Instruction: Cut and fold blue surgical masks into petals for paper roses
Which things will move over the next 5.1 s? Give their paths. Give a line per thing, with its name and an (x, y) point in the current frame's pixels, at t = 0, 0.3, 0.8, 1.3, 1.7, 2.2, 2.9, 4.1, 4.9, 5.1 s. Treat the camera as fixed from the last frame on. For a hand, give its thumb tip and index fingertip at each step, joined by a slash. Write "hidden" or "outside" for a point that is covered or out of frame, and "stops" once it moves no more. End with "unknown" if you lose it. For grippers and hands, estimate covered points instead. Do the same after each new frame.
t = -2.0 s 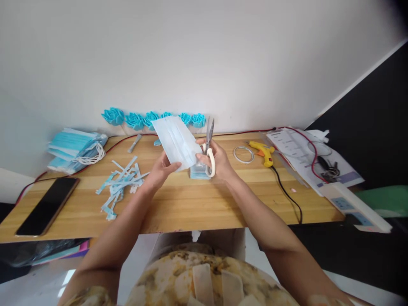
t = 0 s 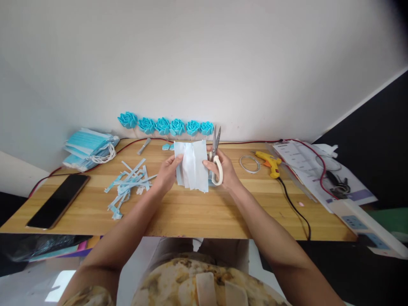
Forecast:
light blue surgical mask sheet: (192, 165) (191, 169) (191, 170) (188, 173) (193, 165) (196, 163) (194, 164) (167, 143) (158, 141) (153, 141)
white-handled scissors: (215, 158) (213, 159) (220, 153) (198, 153) (206, 145) (207, 142) (206, 135) (204, 157) (207, 160) (197, 169)
left hand: (185, 155)/(188, 157) (186, 158)/(187, 158) (187, 158)/(187, 159) (191, 160)/(191, 162) (194, 164)/(193, 166) (195, 168)/(194, 165) (193, 165)/(193, 165) (180, 153)/(179, 149) (177, 153)/(173, 151) (173, 150)/(168, 148)
right hand: (201, 164)/(204, 150) (199, 165)/(201, 152) (206, 157)/(208, 146) (194, 161)/(189, 148) (202, 150)/(193, 141) (203, 148)/(194, 137) (199, 144)/(193, 134) (193, 164)/(196, 152) (198, 164)/(197, 159) (193, 173)/(189, 173)

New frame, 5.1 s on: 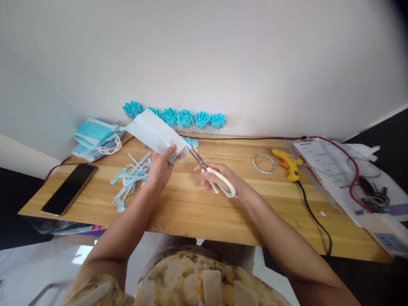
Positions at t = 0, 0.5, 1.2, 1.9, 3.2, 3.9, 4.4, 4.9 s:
light blue surgical mask sheet: (157, 134) (170, 136) (169, 136) (170, 137) (169, 136) (170, 140) (175, 142) (176, 142)
left hand: (179, 145)/(174, 143) (190, 152)/(185, 151) (190, 153)/(186, 153) (190, 153)/(187, 151) (189, 152)/(186, 150) (190, 153)/(186, 144) (193, 156)/(189, 149) (192, 155)/(189, 145)

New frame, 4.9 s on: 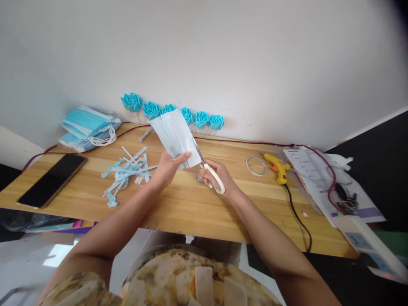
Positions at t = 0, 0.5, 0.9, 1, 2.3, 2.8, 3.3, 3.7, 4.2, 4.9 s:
light blue surgical mask sheet: (176, 138) (176, 138) (175, 138) (175, 138) (181, 146) (182, 146) (180, 145) (180, 150) (178, 147) (186, 154)
left hand: (192, 152)/(188, 142) (192, 152)/(188, 146) (191, 151)/(188, 145) (189, 150)/(187, 144) (192, 152)/(188, 146) (193, 153)/(187, 146) (189, 149)/(186, 144) (187, 148)/(178, 139) (183, 145)/(173, 136) (192, 153)/(183, 141)

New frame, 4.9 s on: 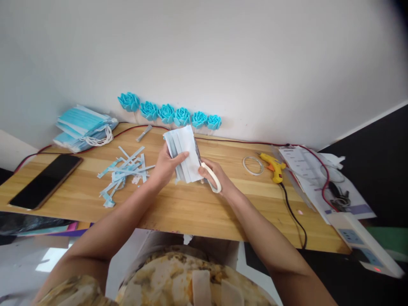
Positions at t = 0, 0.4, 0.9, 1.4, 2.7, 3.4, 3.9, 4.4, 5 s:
light blue surgical mask sheet: (184, 154) (186, 157) (186, 155) (186, 155) (182, 157) (188, 163) (188, 162) (188, 163) (184, 162)
left hand: (189, 152)/(180, 141) (192, 154)/(183, 143) (191, 153)/(182, 143) (190, 153)/(182, 143) (185, 147)/(176, 131) (191, 154)/(184, 137) (192, 154)/(184, 137) (191, 154)/(183, 136) (190, 152)/(181, 133)

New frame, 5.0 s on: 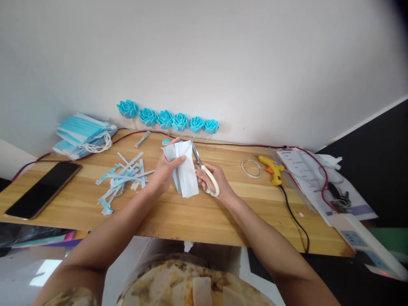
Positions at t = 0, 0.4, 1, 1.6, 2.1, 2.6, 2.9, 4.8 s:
light blue surgical mask sheet: (183, 167) (180, 165) (172, 159) (175, 160) (184, 168) (183, 139) (172, 149) (173, 135)
white-handled scissors: (202, 167) (203, 166) (202, 170) (223, 156) (202, 143) (239, 123) (222, 152) (219, 119)
left hand: (188, 156)/(179, 138) (186, 155)/(176, 137) (178, 149)/(169, 131) (181, 150)/(170, 133) (193, 161)/(184, 139) (158, 141)/(153, 122) (146, 131)/(134, 111) (178, 147)/(181, 134)
right hand: (192, 171)/(190, 167) (194, 170)/(189, 165) (203, 172)/(187, 169) (219, 161)/(207, 152) (196, 152)/(192, 138) (217, 137)/(221, 120) (201, 162)/(206, 143) (198, 126)/(199, 108)

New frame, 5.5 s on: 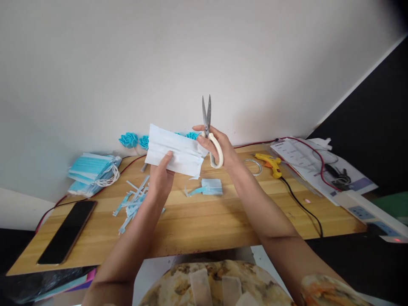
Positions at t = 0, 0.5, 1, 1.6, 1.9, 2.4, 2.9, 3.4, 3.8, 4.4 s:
light blue surgical mask sheet: (175, 152) (168, 147) (166, 147) (183, 153) (183, 156) (181, 156) (175, 153) (176, 153) (176, 156) (180, 151)
white-handled scissors: (209, 135) (211, 135) (209, 136) (215, 133) (215, 133) (214, 133) (213, 134) (212, 135) (213, 133) (216, 129)
left hand: (174, 151)/(165, 136) (167, 140)/(159, 133) (164, 138)/(158, 133) (171, 150)/(165, 138) (167, 151)/(166, 150) (159, 151)/(162, 150) (153, 144)/(155, 144) (151, 144)/(151, 138) (154, 146)/(154, 142) (166, 156)/(151, 141)
right hand: (195, 138)/(194, 132) (193, 149)/(194, 128) (196, 149)/(193, 129) (200, 141)/(199, 128) (200, 141)/(198, 130) (200, 142)/(198, 132) (199, 143)/(197, 131) (200, 146)/(197, 132) (199, 143)/(199, 126) (203, 137)/(203, 126)

